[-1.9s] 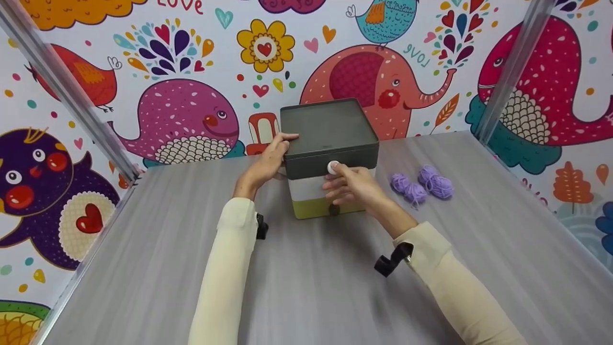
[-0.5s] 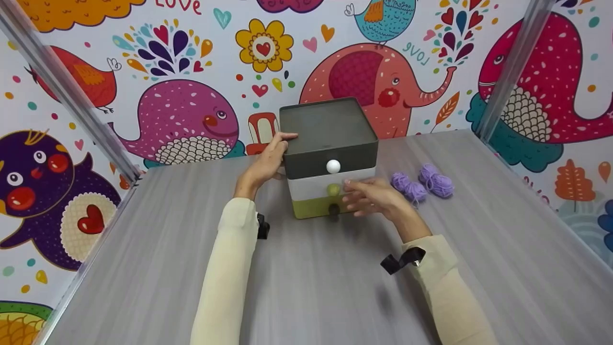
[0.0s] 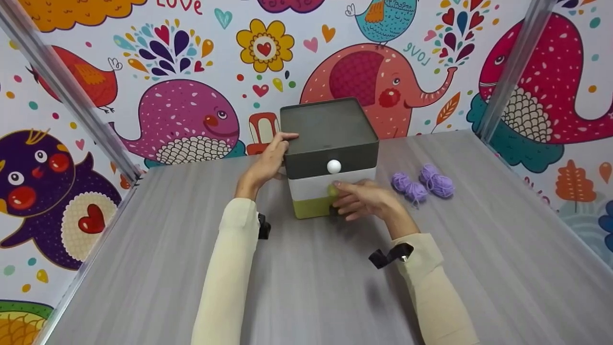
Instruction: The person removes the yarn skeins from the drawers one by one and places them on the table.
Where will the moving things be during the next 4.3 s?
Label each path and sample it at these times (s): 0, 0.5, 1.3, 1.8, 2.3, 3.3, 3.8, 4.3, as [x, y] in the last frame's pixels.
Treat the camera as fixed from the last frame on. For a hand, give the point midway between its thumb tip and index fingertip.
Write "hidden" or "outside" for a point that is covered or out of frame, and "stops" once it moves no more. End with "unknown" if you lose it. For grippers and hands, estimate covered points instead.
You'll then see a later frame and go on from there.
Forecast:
white drawer with yellow-green knob: [329, 186] [330, 186] [329, 186] [329, 188] [331, 189] [335, 198] [337, 203] [339, 208]
right hand: [335, 193] [329, 192] [329, 195] [329, 196] [329, 200] [333, 219] [336, 231] [339, 242]

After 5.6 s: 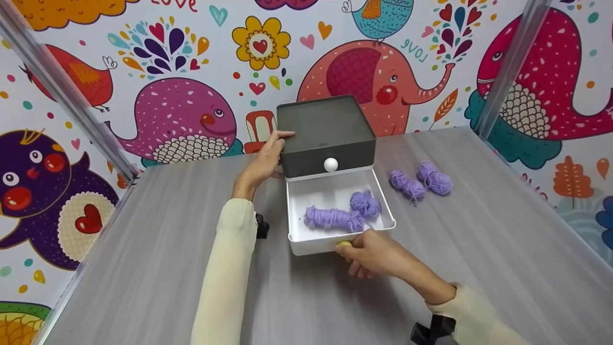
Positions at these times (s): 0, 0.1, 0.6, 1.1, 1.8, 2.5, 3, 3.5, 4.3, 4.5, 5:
long purple yarn skein: [334, 218] [334, 218] [334, 218] [334, 218] [326, 220] [329, 216] [329, 216] [330, 210] [347, 192] [359, 186] [383, 174]
right hand: [340, 261] [341, 261] [349, 253] [349, 234] [327, 217] [327, 218] [331, 222] [332, 215] [351, 199] [363, 193] [386, 180]

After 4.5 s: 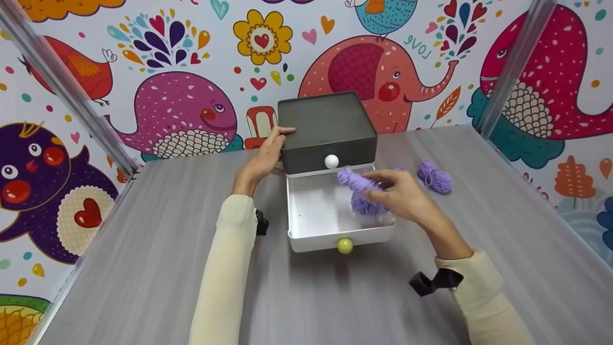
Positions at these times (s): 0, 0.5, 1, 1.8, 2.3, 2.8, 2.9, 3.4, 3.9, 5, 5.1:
long purple yarn skein: [361, 183] [386, 171] [409, 162] [443, 145] [458, 141] [461, 143] [462, 145] [460, 165] [457, 170] stops
right hand: [363, 190] [387, 177] [410, 167] [446, 151] [465, 150] [465, 151] [465, 155] [468, 174] [467, 180] [454, 164] [449, 161]

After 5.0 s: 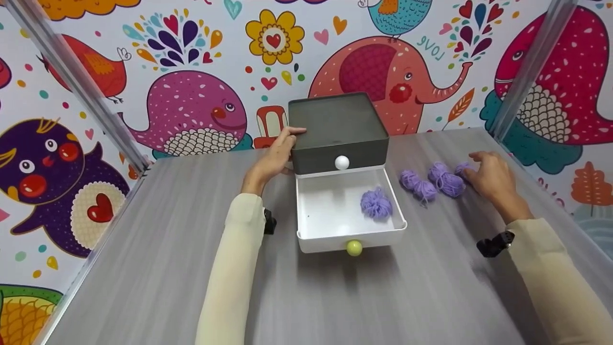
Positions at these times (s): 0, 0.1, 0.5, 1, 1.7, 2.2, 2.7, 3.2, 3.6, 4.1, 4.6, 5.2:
small round purple yarn skein: [376, 204] [376, 204] [376, 204] [376, 204] [376, 204] [369, 206] [365, 208] [365, 210] [364, 199] [373, 184] [403, 165] [445, 157]
right hand: [466, 168] [460, 165] [431, 160] [400, 173] [368, 201] [369, 213] [367, 216] [367, 213] [363, 204] [371, 189] [400, 170] [444, 164]

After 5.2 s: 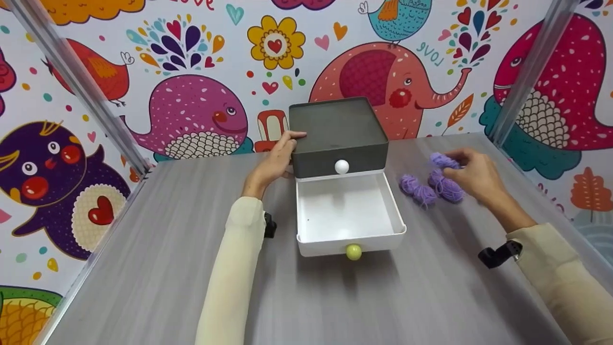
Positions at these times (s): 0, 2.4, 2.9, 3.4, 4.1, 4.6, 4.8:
small round purple yarn skein: [444, 162] hidden hidden [506, 183] stops

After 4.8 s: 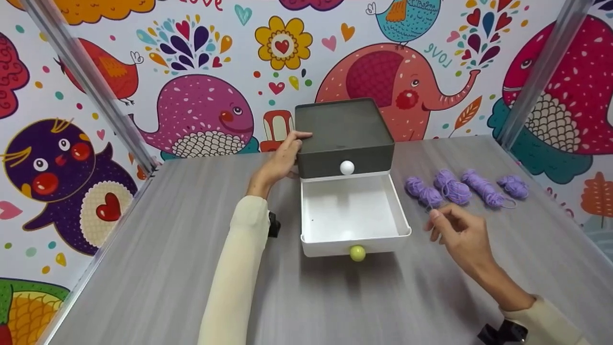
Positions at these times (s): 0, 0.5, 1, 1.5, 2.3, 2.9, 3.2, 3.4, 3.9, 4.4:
white drawer with yellow-green knob: [352, 216] [352, 216] [352, 216] [352, 216] [353, 215] [350, 208] [350, 205] [349, 202] [347, 196] [346, 192]
right hand: [432, 222] [401, 245] [374, 261] [360, 264] [353, 259] [349, 244] [348, 236] [347, 231] [345, 219] [345, 208]

